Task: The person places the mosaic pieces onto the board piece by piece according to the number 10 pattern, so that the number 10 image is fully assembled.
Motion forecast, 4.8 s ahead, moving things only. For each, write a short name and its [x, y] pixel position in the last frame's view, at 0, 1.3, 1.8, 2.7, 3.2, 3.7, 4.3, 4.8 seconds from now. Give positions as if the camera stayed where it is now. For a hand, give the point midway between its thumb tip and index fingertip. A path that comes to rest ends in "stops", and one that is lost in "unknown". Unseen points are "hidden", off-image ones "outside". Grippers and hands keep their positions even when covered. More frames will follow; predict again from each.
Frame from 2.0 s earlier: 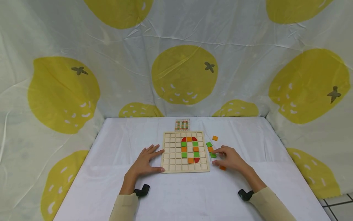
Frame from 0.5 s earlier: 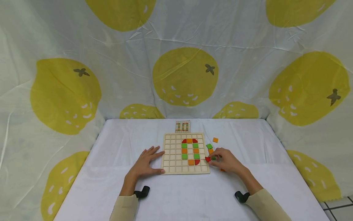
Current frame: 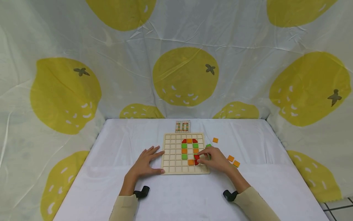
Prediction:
red quarter-circle tile: [197, 157] [185, 161] stops
orange square tile: [215, 140] [215, 140] [215, 140] [215, 140] [216, 140] [216, 141] [203, 138] [185, 137]
right hand: [194, 159] [181, 164] [182, 162] [209, 142] [213, 140] [213, 142] [200, 140] [182, 139]

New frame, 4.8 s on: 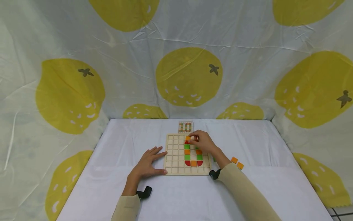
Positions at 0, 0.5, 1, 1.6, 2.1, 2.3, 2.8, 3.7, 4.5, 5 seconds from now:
orange square tile: [188, 138] [176, 138] [171, 142] stops
right hand: [185, 140] [172, 140] [167, 142] [166, 142] [167, 142] [173, 141] [196, 144] [210, 148] stops

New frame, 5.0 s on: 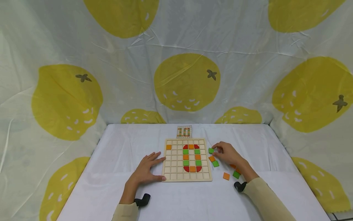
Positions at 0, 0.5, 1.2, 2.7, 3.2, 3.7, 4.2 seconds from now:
green square tile: [211, 150] [202, 147] [182, 145] [174, 147] stops
right hand: [209, 152] [200, 149] [179, 147] [175, 146] [192, 148] [215, 155] [225, 164]

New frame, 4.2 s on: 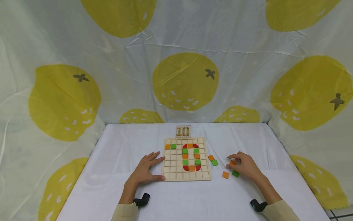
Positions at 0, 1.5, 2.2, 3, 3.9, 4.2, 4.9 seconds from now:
orange square tile: [233, 163] [225, 161] [203, 147] [178, 149] [173, 151] stops
right hand: [224, 163] [223, 162] [200, 149] [174, 150] [170, 152] [172, 151] [197, 154]

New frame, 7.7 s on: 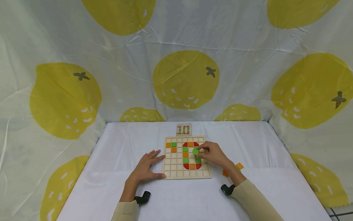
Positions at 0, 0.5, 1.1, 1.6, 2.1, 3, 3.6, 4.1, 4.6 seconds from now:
green square tile: [196, 152] [180, 153] [174, 154] stops
orange square tile: [211, 156] [211, 156] [211, 156] [211, 156] [211, 156] [211, 156] [211, 156] [211, 154] [202, 152]
right hand: [193, 154] [177, 155] [171, 155] [171, 156] [181, 154] [206, 156] [209, 158] [208, 155] [198, 154]

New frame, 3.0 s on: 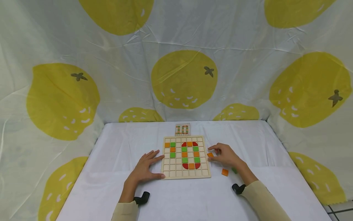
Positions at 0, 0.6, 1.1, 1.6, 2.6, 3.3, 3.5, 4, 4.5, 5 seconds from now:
orange square tile: [210, 155] [210, 155] [210, 154] [201, 152] [176, 160] [173, 160] stops
right hand: [205, 155] [208, 157] [207, 155] [197, 154] [172, 161] [170, 162] [170, 162] [179, 159] [201, 161] [224, 171]

